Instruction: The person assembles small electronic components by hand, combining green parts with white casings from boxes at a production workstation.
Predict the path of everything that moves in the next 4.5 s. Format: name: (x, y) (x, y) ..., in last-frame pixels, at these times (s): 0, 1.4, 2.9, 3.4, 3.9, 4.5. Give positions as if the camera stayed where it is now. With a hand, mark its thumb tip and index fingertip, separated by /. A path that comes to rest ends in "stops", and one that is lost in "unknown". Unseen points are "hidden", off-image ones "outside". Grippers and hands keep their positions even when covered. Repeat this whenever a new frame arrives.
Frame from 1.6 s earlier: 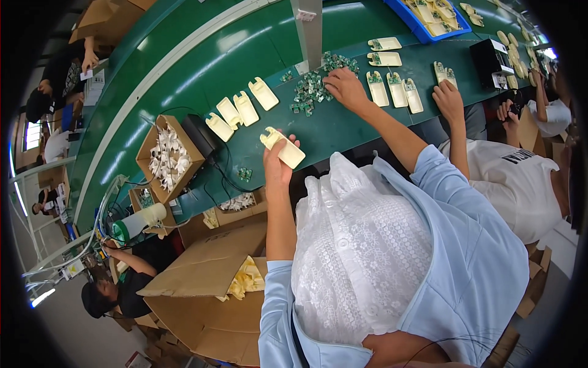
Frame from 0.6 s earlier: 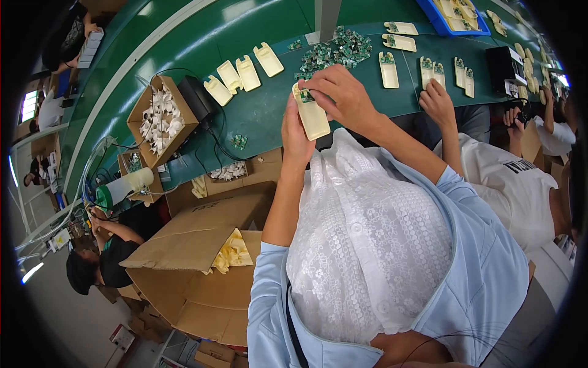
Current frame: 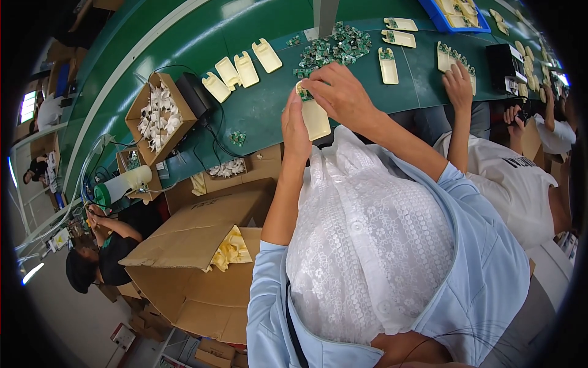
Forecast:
cream plastic casing: (313, 112) (312, 111) (316, 110) (317, 115) (315, 119) (316, 92)
small green circuit board: (306, 94) (303, 93) (306, 94) (308, 96) (306, 99) (310, 82)
right hand: (315, 94)/(308, 87) (314, 92)/(299, 78) (316, 92)/(306, 79) (315, 103)/(305, 89) (313, 107)/(302, 93) (316, 104)/(318, 74)

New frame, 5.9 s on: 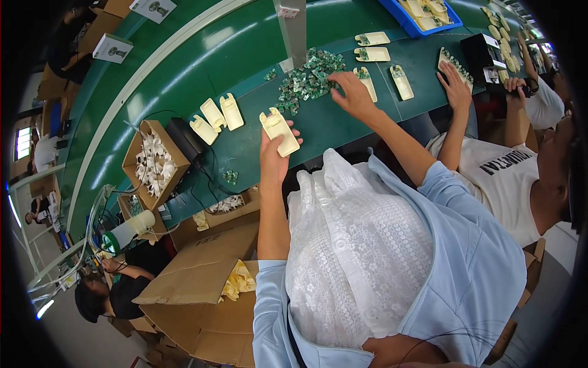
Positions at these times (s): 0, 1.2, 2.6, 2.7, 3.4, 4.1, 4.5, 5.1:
cream plastic casing: (279, 132) (292, 134) (294, 155) (293, 155) (289, 158) (293, 150) (338, 85) (411, 59)
cream plastic casing: (231, 111) (231, 111) (231, 111) (231, 111) (231, 111) (231, 111) (231, 111) (261, 134)
small green circuit board: hidden (317, 124) (281, 142) (281, 142) (282, 142) (285, 136) (335, 76) (408, 55)
left hand: (280, 133)/(279, 118) (296, 126)/(294, 120) (277, 139)/(284, 120) (277, 139)/(284, 121) (276, 140)/(284, 126) (278, 135)/(284, 119) (262, 111)/(251, 102) (262, 140)/(254, 132)
right hand: (333, 91)/(331, 80) (326, 127)/(322, 113) (292, 132)/(288, 126) (293, 133)/(287, 127) (295, 132)/(285, 121) (297, 130)/(287, 115) (337, 98)/(346, 73) (401, 62)/(407, 50)

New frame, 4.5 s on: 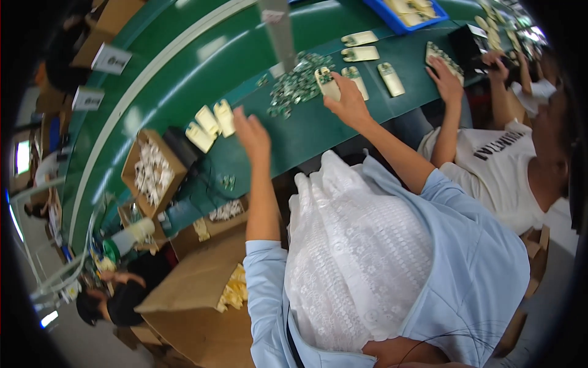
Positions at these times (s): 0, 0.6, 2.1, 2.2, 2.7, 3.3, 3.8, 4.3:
cream plastic casing: (328, 85) (401, 55) (397, 64) stops
cream plastic casing: (225, 118) (255, 137) (290, 148) (290, 149) (292, 152) (285, 152) (287, 151) (278, 136)
small green circuit board: (324, 76) (398, 51) (392, 55) stops
small green circuit board: hidden hidden (283, 134) (283, 134) (283, 136) (281, 135) (282, 134) (274, 125)
left hand: (256, 115)/(245, 107) (257, 144)/(249, 137) (269, 135)/(282, 118) (269, 135)/(281, 118) (272, 138)/(282, 121) (269, 138)/(282, 124) (269, 137)/(279, 125) (263, 131)/(269, 117)
right hand: (328, 99)/(336, 73) (390, 60)/(395, 48) (294, 128)/(287, 123) (291, 130)/(284, 126) (290, 133)/(284, 127) (292, 128)/(282, 119) (289, 132)/(276, 123) (286, 141)/(281, 116)

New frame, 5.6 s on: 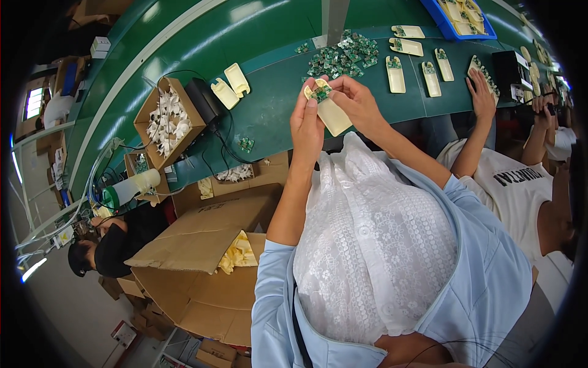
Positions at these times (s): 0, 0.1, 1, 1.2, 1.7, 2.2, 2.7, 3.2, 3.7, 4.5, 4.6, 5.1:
cream plastic casing: (328, 108) (328, 108) (324, 111) (317, 104) (319, 103) (325, 125) (322, 128) (315, 110) (404, 70) (415, 75) (419, 79) (419, 79)
cream plastic casing: (237, 79) (237, 79) (237, 79) (237, 79) (237, 79) (237, 79) (237, 79) (237, 79) (233, 82) (288, 108) (293, 115) (312, 122)
small green circuit board: (321, 94) (321, 95) (316, 98) (310, 96) (309, 96) (316, 109) (318, 110) (307, 101) (404, 60) (417, 68) stops
left hand: (313, 98)/(315, 79) (313, 98)/(314, 79) (302, 100)/(298, 81) (299, 100)/(297, 81) (300, 96)/(300, 77) (303, 108)/(309, 82) (306, 107)/(311, 86) (304, 103)/(302, 86) (239, 97)/(237, 81) (283, 102)/(274, 101) (289, 103)/(285, 104) (298, 108)/(306, 102)
right hand: (329, 93)/(326, 91) (329, 93)/(326, 92) (317, 112)/(320, 77) (315, 120)/(313, 81) (320, 116)/(316, 77) (325, 112)/(317, 94) (323, 116)/(316, 99) (316, 124)/(312, 90) (396, 75)/(409, 57) (409, 78)/(420, 64) (399, 73)/(402, 58) (371, 74)/(369, 65)

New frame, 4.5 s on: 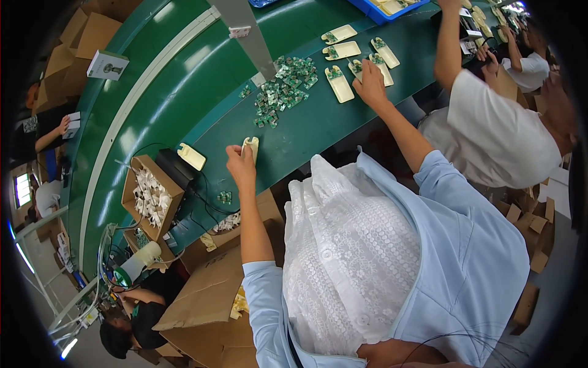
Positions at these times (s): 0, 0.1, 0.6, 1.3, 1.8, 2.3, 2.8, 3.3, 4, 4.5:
cream plastic casing: (250, 152) (256, 156) (272, 159) (276, 155) (277, 157) (278, 160) (271, 159) (273, 157) (328, 83) (362, 73)
cream plastic casing: (191, 156) (191, 156) (191, 156) (191, 156) (191, 156) (191, 156) (191, 156) (191, 156) (187, 160) (238, 146)
small green circuit board: hidden hidden (314, 84) (266, 138) (260, 151) (260, 151) (261, 146) (262, 144) (325, 77) (357, 62)
left hand: (246, 146)/(238, 147) (251, 145)/(248, 147) (258, 149)/(265, 140) (258, 146)/(265, 127) unknown
right hand: (356, 78)/(361, 60) (343, 77)/(341, 62) (318, 89)/(313, 81) (276, 125)/(271, 119) (270, 142)/(267, 138) (271, 144)/(265, 140) (275, 140)/(260, 131) (274, 140)/(262, 130) (327, 91)/(333, 72) (340, 79)/(338, 64)

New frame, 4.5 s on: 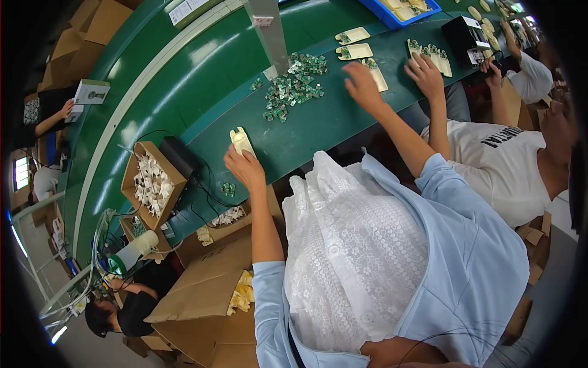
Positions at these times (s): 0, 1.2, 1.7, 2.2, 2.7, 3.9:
cream plastic casing: (243, 144) (282, 149) (290, 153) (290, 155) (285, 156) (321, 100)
small green circuit board: hidden (327, 104) (283, 137) (282, 138) (280, 137) (317, 95)
left hand: (248, 150)/(235, 143) (264, 141)/(274, 125) (275, 142)/(278, 123) (275, 142)/(280, 125) (272, 141)/(279, 127) (291, 130)/(290, 120)
right hand: (346, 82)/(344, 68) (326, 103)/(325, 98) (289, 132)/(283, 127) (289, 133)/(283, 128) (289, 137)/(279, 125) (319, 113)/(323, 89)

